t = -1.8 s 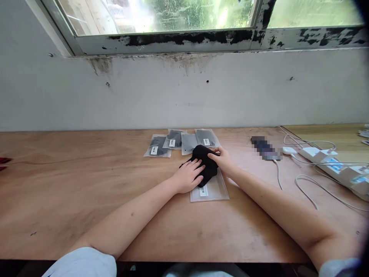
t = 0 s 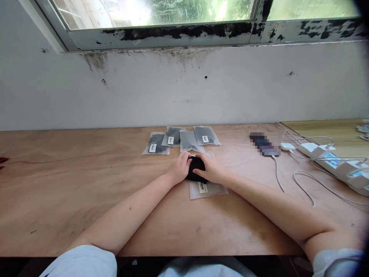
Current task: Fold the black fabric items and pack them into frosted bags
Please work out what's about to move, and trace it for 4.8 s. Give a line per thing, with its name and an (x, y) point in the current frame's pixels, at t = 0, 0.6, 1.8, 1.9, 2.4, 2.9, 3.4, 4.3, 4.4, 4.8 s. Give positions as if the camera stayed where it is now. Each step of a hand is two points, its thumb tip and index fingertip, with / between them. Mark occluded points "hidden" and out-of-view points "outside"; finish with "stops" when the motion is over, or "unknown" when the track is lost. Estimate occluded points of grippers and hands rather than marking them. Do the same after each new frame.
black fabric item: (197, 168) (213, 145) (213, 164) (211, 166) (214, 174) (215, 174) (213, 186) (207, 189) (206, 184) (203, 173)
frosted bag with label: (209, 185) (208, 178) (184, 177) (185, 176) (190, 174) (189, 175) (190, 179) (192, 177) (195, 178) (198, 175)
left hand: (190, 159)/(191, 158) (205, 187)/(213, 180) (199, 174)/(200, 175) (200, 171)/(201, 169) (193, 163)/(194, 168) (199, 170)/(200, 175) (199, 171)/(201, 175) (200, 172)/(201, 175) (203, 177)/(205, 167) (208, 182)/(206, 157)
right hand: (195, 170)/(193, 158) (214, 147)/(213, 143) (213, 159)/(208, 157) (211, 160)/(205, 158) (207, 170)/(201, 166) (202, 167)/(200, 166) (199, 176)/(197, 173) (194, 178)/(190, 171) unknown

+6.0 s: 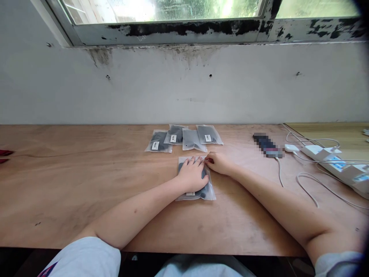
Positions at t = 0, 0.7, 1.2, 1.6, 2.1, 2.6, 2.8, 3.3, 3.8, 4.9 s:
black fabric item: (202, 188) (200, 190) (201, 189) (201, 191) (201, 190) (194, 179) (193, 179) (192, 179) (191, 180) hidden
left hand: (209, 175)/(206, 161) (205, 172)/(205, 161) (204, 171)/(202, 161) (204, 171)/(202, 161) (203, 171)/(200, 159) (188, 156)/(194, 151) (184, 150)/(187, 147) (167, 143)/(163, 139) (170, 146)/(163, 139) (170, 147)/(163, 139)
right hand: (207, 161)/(205, 162) (212, 179)/(210, 180) (207, 177)/(198, 158) (209, 188)/(198, 158) (213, 200)/(198, 160) (193, 189)/(188, 165) (193, 192)/(187, 169) (197, 198)/(187, 172) (198, 199)/(187, 173) unknown

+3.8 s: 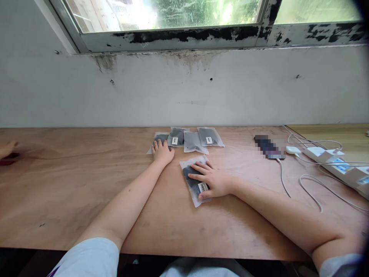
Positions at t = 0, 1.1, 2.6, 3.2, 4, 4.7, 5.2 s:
black fabric item: (193, 182) hidden (193, 181) (192, 185) (198, 171) (220, 144) (222, 142)
frosted bag with label: (197, 181) hidden (197, 181) (195, 183) (198, 171) (221, 145) (224, 144)
left hand: (171, 148)/(165, 141) (171, 150)/(165, 141) (172, 153)/(165, 141) (171, 148)/(165, 141) (174, 149)/(165, 141) (173, 150)/(165, 141) (187, 158)/(191, 148)

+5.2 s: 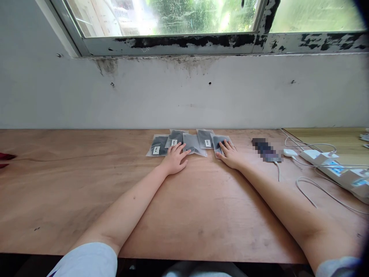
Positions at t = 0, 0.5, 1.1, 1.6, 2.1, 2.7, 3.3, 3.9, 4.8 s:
frosted bag with label: (159, 145) (159, 145) (159, 145) (159, 145) (161, 144) (161, 144) (161, 144) (158, 144) (163, 133)
black fabric item: (160, 145) (160, 145) (160, 145) (160, 145) (161, 142) (161, 142) (161, 142) (158, 142) (162, 134)
left hand: (186, 160)/(190, 150) (186, 159)/(189, 147) (186, 159)/(188, 148) (178, 150)/(179, 144) (162, 147)/(160, 143) (170, 150)/(160, 141) (167, 150)/(160, 141) (158, 149)/(154, 145) (161, 142)/(163, 141)
right hand: (217, 153)/(219, 143) (214, 156)/(220, 143) (216, 143)/(217, 138) (210, 152)/(217, 138) (212, 151)/(217, 139) (213, 149)/(218, 139) (218, 143)/(220, 140) (222, 142)/(221, 144) (201, 168)/(195, 166)

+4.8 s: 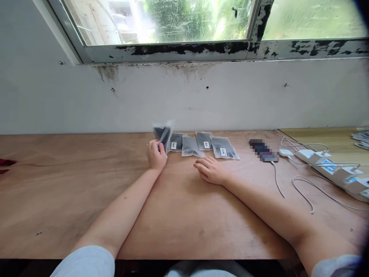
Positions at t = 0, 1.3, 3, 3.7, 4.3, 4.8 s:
frosted bag with label: (163, 136) (202, 153) (196, 159) (202, 147) (236, 178) (230, 182)
black fabric item: (163, 137) (202, 154) (196, 159) (196, 165) (192, 174) (193, 173)
left hand: (161, 145)/(163, 144) (197, 166)/(205, 161) (186, 170)/(181, 151) (190, 166)/(184, 147) (179, 162)/(183, 155) (186, 165)/(189, 156)
right hand: (201, 170)/(194, 168) (201, 169)/(200, 169) (211, 148)/(209, 146) (220, 135)/(220, 136) (230, 158)/(232, 153) (212, 170)/(221, 172)

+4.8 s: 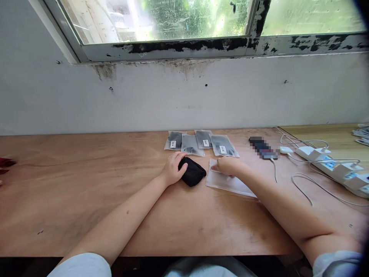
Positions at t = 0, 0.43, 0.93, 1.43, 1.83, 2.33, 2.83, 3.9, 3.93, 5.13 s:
frosted bag with label: (229, 179) (231, 181) (230, 179) (233, 181) (236, 183) (237, 179) stops
black fabric item: (192, 172) (194, 174) (193, 176) (193, 176) (193, 176) (190, 176) (188, 185) (193, 185) (193, 185) (210, 168)
left hand: (186, 164)/(189, 154) (191, 172)/(195, 158) (190, 173)/(196, 163) (190, 171)/(195, 164) (191, 172)/(194, 166) (175, 156)/(180, 166) (175, 160)/(183, 161) (186, 157)/(190, 155) (186, 157)/(189, 155) (169, 149)/(176, 141)
right hand: (212, 168)/(221, 170) (209, 167)/(215, 165) (213, 176)/(222, 169) unknown

